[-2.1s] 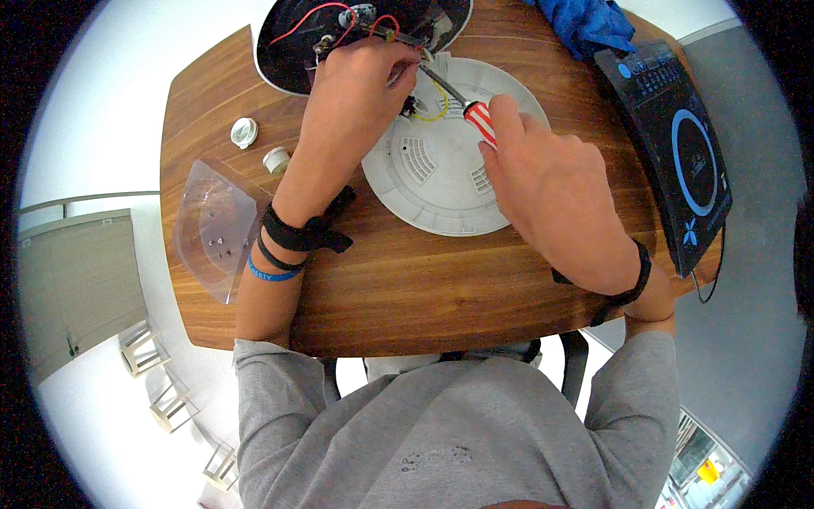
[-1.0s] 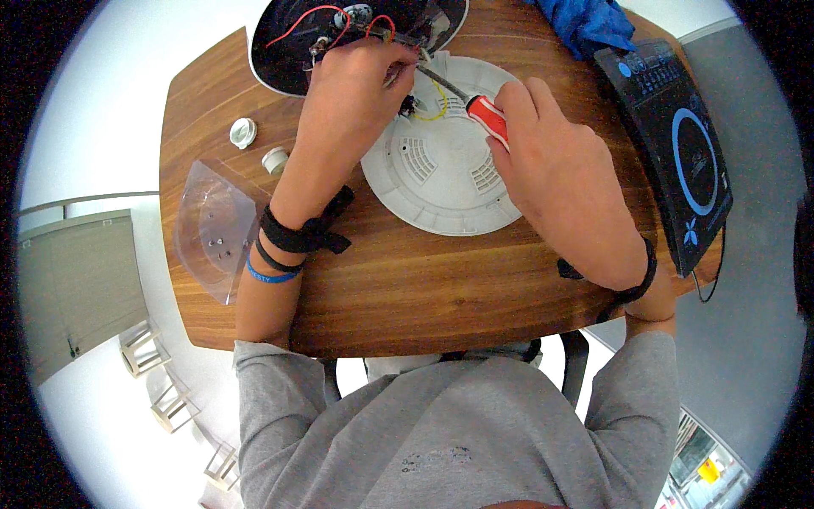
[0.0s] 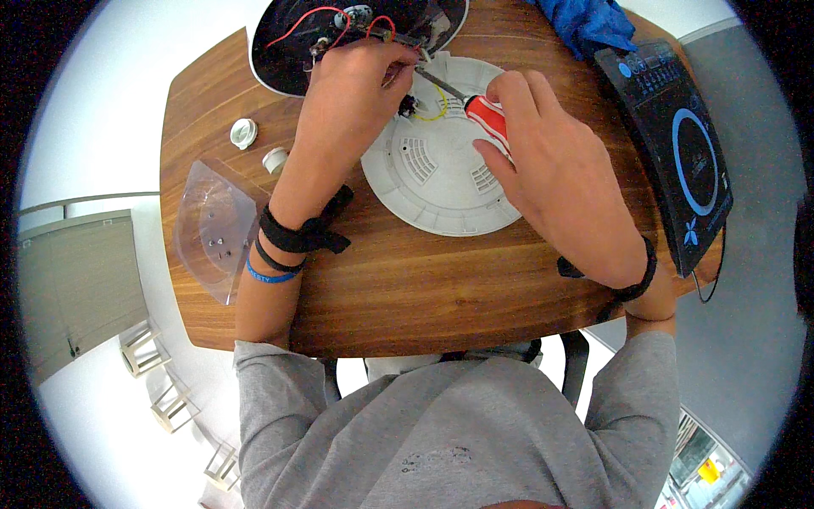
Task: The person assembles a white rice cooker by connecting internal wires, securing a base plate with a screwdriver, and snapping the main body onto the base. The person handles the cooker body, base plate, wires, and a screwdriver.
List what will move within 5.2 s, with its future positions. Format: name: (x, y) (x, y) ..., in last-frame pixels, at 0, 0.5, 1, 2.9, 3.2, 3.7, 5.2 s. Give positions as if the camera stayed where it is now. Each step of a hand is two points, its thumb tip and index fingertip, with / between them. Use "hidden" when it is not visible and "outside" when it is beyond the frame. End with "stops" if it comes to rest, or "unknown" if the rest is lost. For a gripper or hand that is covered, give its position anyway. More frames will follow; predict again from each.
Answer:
red and white screwdriver: (482, 111) (476, 97) (470, 104) (458, 99) stops
right hand: (489, 125)/(504, 104) (504, 136)/(481, 109) (500, 148)/(479, 118) (501, 143)/(472, 113) (490, 146)/(464, 118) (488, 147)/(471, 119) (475, 147)/(465, 124)

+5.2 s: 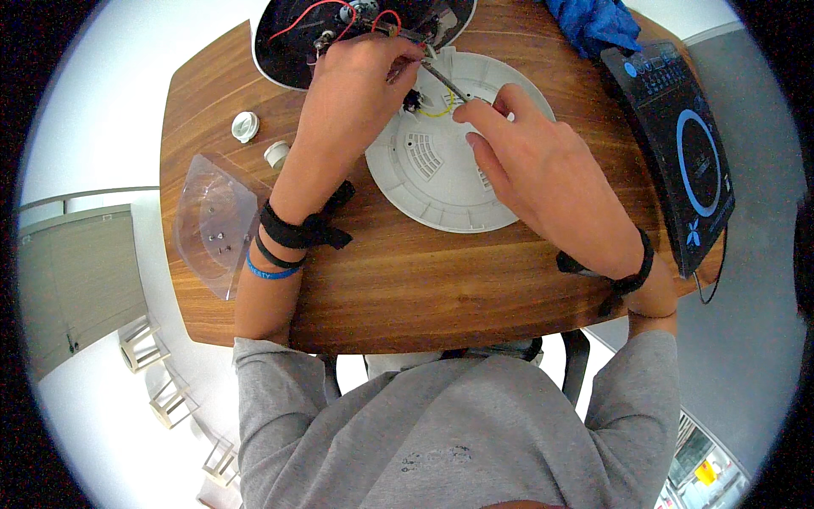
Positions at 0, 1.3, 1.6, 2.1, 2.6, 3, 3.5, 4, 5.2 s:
red and white screwdriver: (464, 99) (458, 98) (461, 103) (469, 117) (472, 120) (467, 122) (543, 54) (538, 62) (531, 97)
round white base plate: (459, 143) (459, 143) (459, 143) (459, 143) (459, 143) (459, 143) (459, 143) (459, 143) (442, 129)
left hand: (414, 68)/(414, 50) (413, 69)/(416, 50) (412, 68)/(414, 52) (414, 69)/(417, 50) (412, 67)/(416, 52) (416, 69)/(416, 52) (407, 73)/(402, 63) (409, 77)/(403, 61) (367, 222)/(363, 162)
right hand: (481, 142)/(470, 118) (489, 144)/(474, 115) (483, 147)/(467, 119) (483, 138)/(466, 112) (481, 137)/(467, 106) (479, 140)/(465, 108) (540, 68)/(530, 46) (542, 85)/(529, 59) (534, 140)/(531, 96)

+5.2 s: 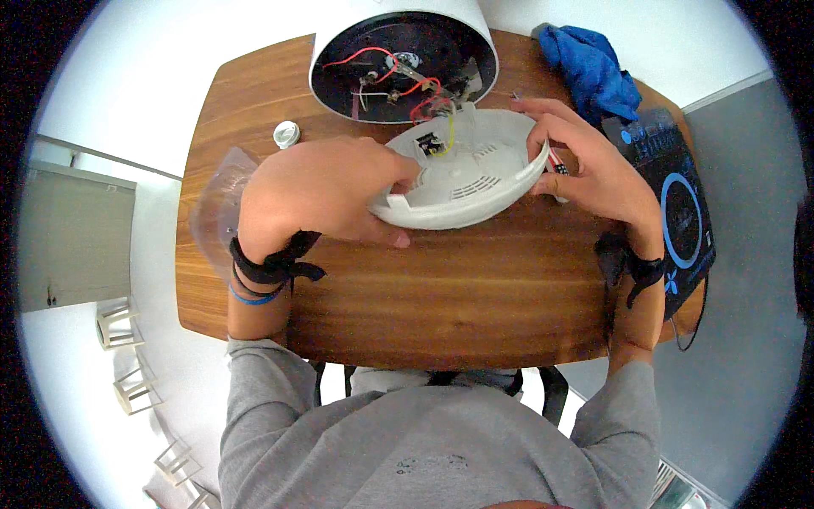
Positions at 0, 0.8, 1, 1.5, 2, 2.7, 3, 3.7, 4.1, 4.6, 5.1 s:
round white base plate: (463, 171) (417, 98) (416, 94) (422, 95) (416, 145) (427, 152) (427, 153) (423, 149) (422, 144) (417, 143) (413, 143)
white rice cooker body: (402, 51) outside (404, 1) outside (406, 36) (414, 42) (411, 41) (409, 44) (407, 45) (400, 44) (396, 43)
left hand: (391, 234)/(396, 186) (348, 117)/(324, 79) (356, 112)/(325, 72) (360, 111)/(339, 36) (335, 178)/(332, 80) (343, 184)/(342, 61) (338, 191)/(340, 43) (333, 194)/(339, 43) (328, 191)/(335, 48) (344, 166)/(329, 56) (336, 167)/(322, 65)
right hand: (532, 188)/(534, 154) (472, 103)/(501, 50) (470, 97)/(502, 47) (474, 105)/(504, 22) (497, 153)/(496, 47) (519, 159)/(508, 57) (516, 166)/(507, 69) (514, 160)/(519, 92) (512, 157)/(519, 97) (499, 150)/(511, 82) (490, 154)/(504, 57)

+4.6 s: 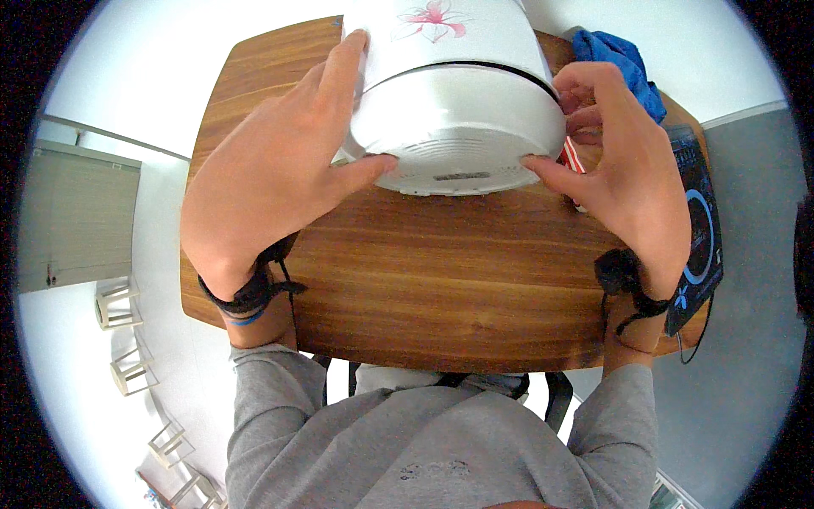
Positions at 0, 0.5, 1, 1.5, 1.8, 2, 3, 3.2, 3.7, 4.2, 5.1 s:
round white base plate: (455, 140) (451, 140) (455, 130) (458, 111) (477, 118) (474, 119) (457, 116) (447, 109) stops
white rice cooker body: (445, 32) (441, 30) (456, 19) (454, 1) (462, 13) (459, 16) (431, 10) (423, 7) (435, 7) outside outside
left hand: (372, 158)/(366, 37) (363, 159)/(355, 46) (356, 146)/(382, 1) (364, 137)/(366, 0) (376, 144)/(363, 24) (376, 147)/(352, 33) (376, 130)/(340, 7) (360, 137)/(333, 24) (401, 119)/outside (382, 135)/outside (411, 118)/outside
right hand: (539, 156)/(561, 88) (529, 159)/(555, 61) (530, 177)/(526, 26) (537, 145)/(556, 15) (549, 137)/(561, 23) (540, 132)/(543, 30) (501, 128)/(517, 50) (510, 113)/(508, 38) (505, 115)/(524, 40) (505, 116)/(528, 67) (508, 108)/(524, 58)

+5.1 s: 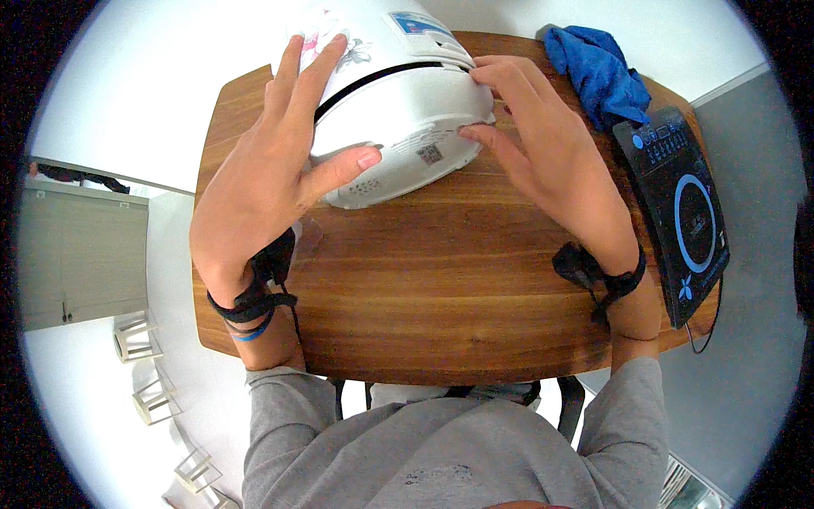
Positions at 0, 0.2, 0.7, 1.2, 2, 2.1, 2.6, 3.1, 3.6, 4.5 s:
round white base plate: (407, 140) (403, 139) (401, 138) (398, 141) (395, 158) (393, 158) (389, 156) (392, 155) stops
white rice cooker body: (375, 36) (372, 35) (369, 35) (365, 38) (392, 55) (389, 54) (382, 54) (388, 51) (395, 50) (379, 46)
left hand: (375, 158)/(335, 42) (364, 147)/(338, 41) (354, 146)/(333, 43) (348, 162)/(324, 49) (317, 179)/(326, 42) (313, 182)/(319, 43) (307, 183)/(314, 44) (332, 178)/(324, 41) (334, 175)/(340, 40) (338, 170)/(326, 40)
right hand: (471, 130)/(478, 76) (465, 127)/(478, 73) (461, 135)/(469, 48) (469, 145)/(459, 48) (458, 174)/(442, 57) (456, 171)/(436, 57) (466, 163)/(442, 58) (477, 156)/(450, 54) (486, 155)/(446, 58) (460, 166)/(440, 58)

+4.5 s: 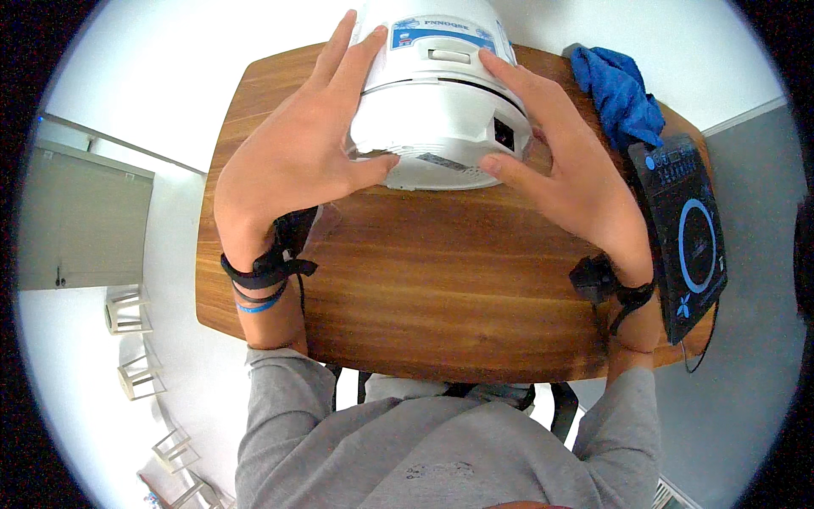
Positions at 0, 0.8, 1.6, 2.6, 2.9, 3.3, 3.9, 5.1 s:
round white base plate: (439, 143) (441, 138) (445, 134) (488, 147) (489, 145) (500, 147) (500, 143) (482, 135)
white rice cooker body: (435, 41) (438, 40) (431, 42) (404, 86) (409, 82) (404, 99) (410, 96) (395, 96)
left hand: (376, 150)/(387, 26) (422, 144)/(450, 37) (436, 139)/(438, 33) (364, 77)/(337, 6) (377, 85)/(328, 26) (346, 61)/(331, 55) (363, 59)/(344, 10) (315, 43)/(334, 16)
right hand: (493, 160)/(489, 60) (469, 149)/(485, 43) (473, 144)/(484, 45) (531, 130)/(531, 49) (497, 175)/(555, 51) (472, 207)/(543, 52) (466, 195)/(547, 44) (454, 204)/(532, 50)

